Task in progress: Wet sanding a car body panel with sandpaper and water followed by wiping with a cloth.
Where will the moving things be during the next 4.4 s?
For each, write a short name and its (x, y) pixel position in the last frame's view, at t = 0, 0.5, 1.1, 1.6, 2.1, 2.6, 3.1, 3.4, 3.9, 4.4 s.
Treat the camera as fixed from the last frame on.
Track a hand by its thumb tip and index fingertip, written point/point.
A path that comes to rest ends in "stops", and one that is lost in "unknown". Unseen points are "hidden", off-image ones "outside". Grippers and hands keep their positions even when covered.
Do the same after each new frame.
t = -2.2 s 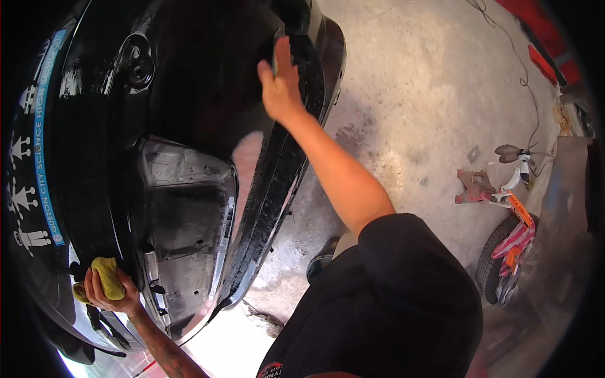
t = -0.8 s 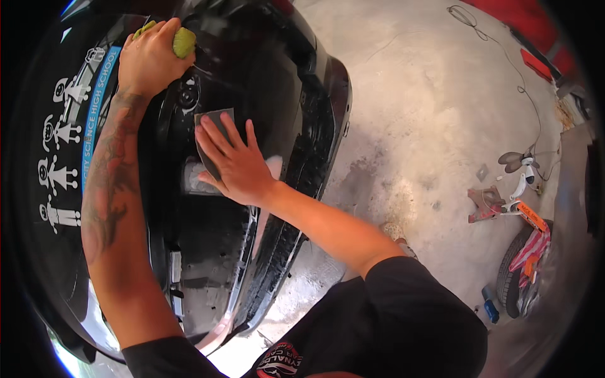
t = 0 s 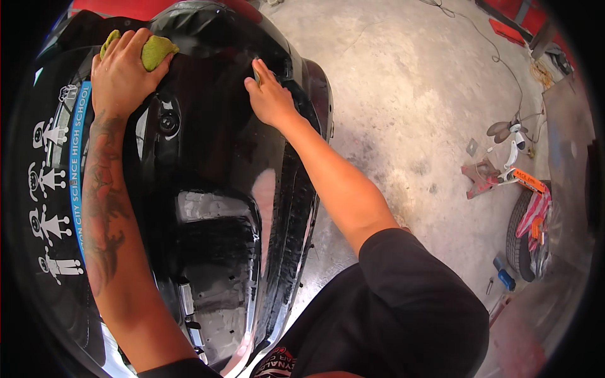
yellow-green cloth: (153, 51) (152, 52) (152, 51) (150, 49) (150, 49) (148, 50) (147, 51) (147, 51) (154, 61) (119, 154)
gray sandpaper pad: (258, 76) (227, 68) (232, 67) (266, 79) (284, 86) (279, 102) (262, 110) (250, 117) (228, 112) (229, 176)
left hand: (163, 48)/(149, 36) (164, 50)/(148, 37) (161, 52)/(148, 39) (162, 46)/(148, 32) (159, 47)/(147, 33) (157, 48)/(145, 33) (157, 49)/(144, 34) (155, 48)/(151, 25) (157, 67)/(158, 48) (125, 162)/(117, 141)
right hand: (239, 76)/(250, 54) (220, 72)/(230, 45) (227, 79)/(234, 53) (260, 85)/(268, 65) (273, 94)/(279, 79) (265, 117)/(276, 92) (249, 129)/(262, 97) (240, 143)/(248, 106) (212, 151)/(215, 107) (233, 209)/(212, 179)

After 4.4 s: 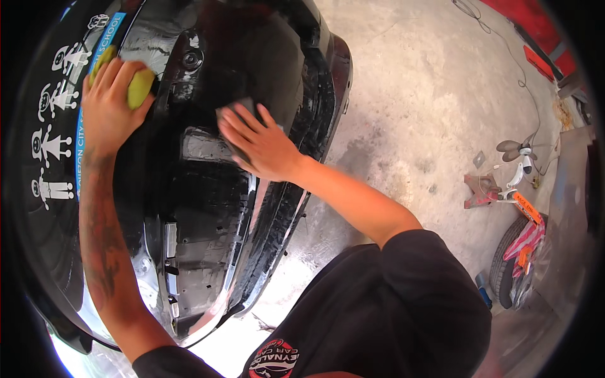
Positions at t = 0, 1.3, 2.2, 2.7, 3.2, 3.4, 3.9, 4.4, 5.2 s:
yellow-green cloth: (134, 83) (119, 162) (118, 161) (115, 163) stops
gray sandpaper pad: (237, 125) (230, 97) (246, 24) (253, 36) (288, 56) (251, 131) (248, 123) (260, 106) (274, 121)
left hand: (138, 92)/(136, 69) (126, 159)/(117, 137) (125, 159)/(114, 137) (121, 159)/(111, 139) stops
right hand: (235, 158)/(220, 123) (210, 120)/(219, 74) (230, 48)/(240, 13) (249, 61)/(259, 26) (270, 69)/(282, 41) (241, 149)/(246, 108) (238, 142)/(242, 100) (250, 122)/(260, 84) (262, 131)/(275, 96)

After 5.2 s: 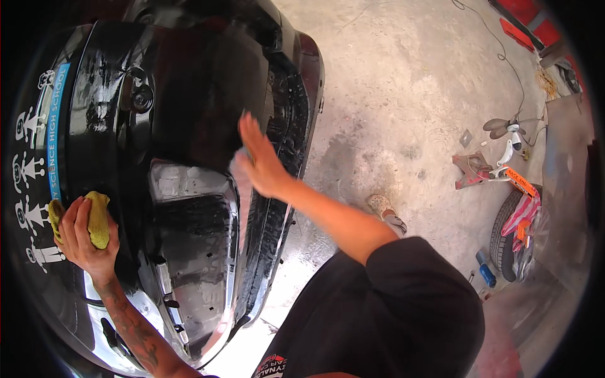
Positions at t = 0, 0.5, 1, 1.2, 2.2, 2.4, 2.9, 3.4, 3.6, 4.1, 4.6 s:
gray sandpaper pad: (246, 138) (253, 137) (229, 47) (253, 56) (219, 47) (213, 32) (247, 55) (252, 58) (264, 56) (267, 67) (261, 81)
right hand: (235, 151)/(243, 111) (245, 136)/(252, 104) (223, 59)/(231, 26) (240, 63)/(241, 34) (214, 63)/(211, 29) (204, 45)/(208, 12) (236, 59)/(243, 39) (245, 63)/(253, 40) (257, 59)/(265, 42) (259, 74)/(266, 54) (252, 91)/(258, 61)

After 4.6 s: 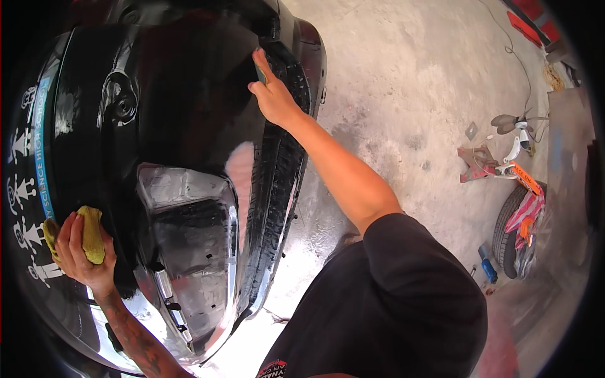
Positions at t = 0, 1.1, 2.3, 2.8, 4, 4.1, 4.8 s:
yellow-green cloth: (88, 232) (90, 230) (102, 137) (86, 155) stops
gray sandpaper pad: (260, 71) (171, 83) (208, 162) (219, 92) (252, 82) (254, 77) (250, 92)
left hand: (91, 224)/(75, 210) (94, 223)/(78, 209) (113, 130)/(99, 119) (95, 145)/(80, 130) stops
right hand: (251, 82)/(256, 49) (166, 114)/(151, 64) (205, 186)/(187, 147) (206, 117)/(218, 68) (235, 112)/(249, 77) (239, 102)/(253, 69) (242, 108)/(247, 70)

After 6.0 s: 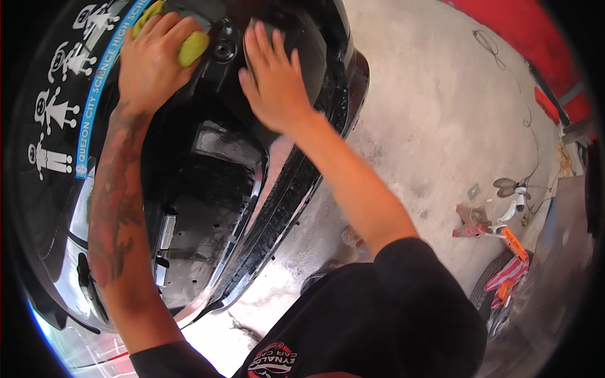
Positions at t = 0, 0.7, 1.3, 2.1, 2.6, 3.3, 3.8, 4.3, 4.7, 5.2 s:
yellow-green cloth: (185, 43) (143, 132) (143, 127) (137, 128) (136, 127) (136, 125) (137, 122) (136, 125) (136, 124) (132, 128)
gray sandpaper pad: (260, 47) (258, 2) outside outside (262, 31) (233, 14) (245, 83) (260, 69) (294, 39) (291, 28)
left hand: (187, 49)/(192, 27) (152, 138)/(143, 113) (151, 136)/(140, 105) (146, 132)/(134, 104) (144, 129)/(134, 100) (146, 127)/(135, 97) (144, 124)/(136, 96) (144, 124)/(135, 97) stops
right hand: (239, 80)/(248, 35) (238, 25)/outside (220, 24)/outside (222, 26)/outside (246, 64)/(247, 21) (216, 46)/(220, 3) (220, 122)/(232, 73) (233, 88)/(249, 44) (274, 48)/(288, 18) (284, 41)/(290, 11)

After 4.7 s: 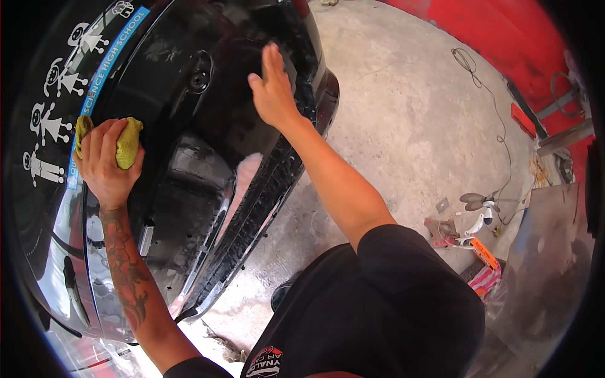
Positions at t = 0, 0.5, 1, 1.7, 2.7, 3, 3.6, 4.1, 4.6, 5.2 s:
yellow-green cloth: (123, 141) (119, 144) (118, 146) (116, 147) (117, 145) (120, 141) (117, 143) (119, 143) (122, 143) (136, 150)
gray sandpaper pad: (268, 64) (266, 53) (290, 85) (267, 142) (256, 140) (266, 130) (284, 112) (298, 91) (278, 68) (288, 136)
left hand: (130, 141)/(123, 118) (127, 141)/(121, 120) (127, 139)/(121, 118) (124, 139)/(118, 118) (124, 138)/(119, 117) (124, 137)/(120, 117) (125, 137)/(119, 117) (127, 138)/(121, 118) (131, 137)/(124, 117) (141, 146)/(124, 137)
right hand: (248, 73)/(264, 43) (258, 65)/(268, 36) (283, 85)/(294, 69) (259, 142)/(276, 115) (243, 147)/(260, 118) unknown

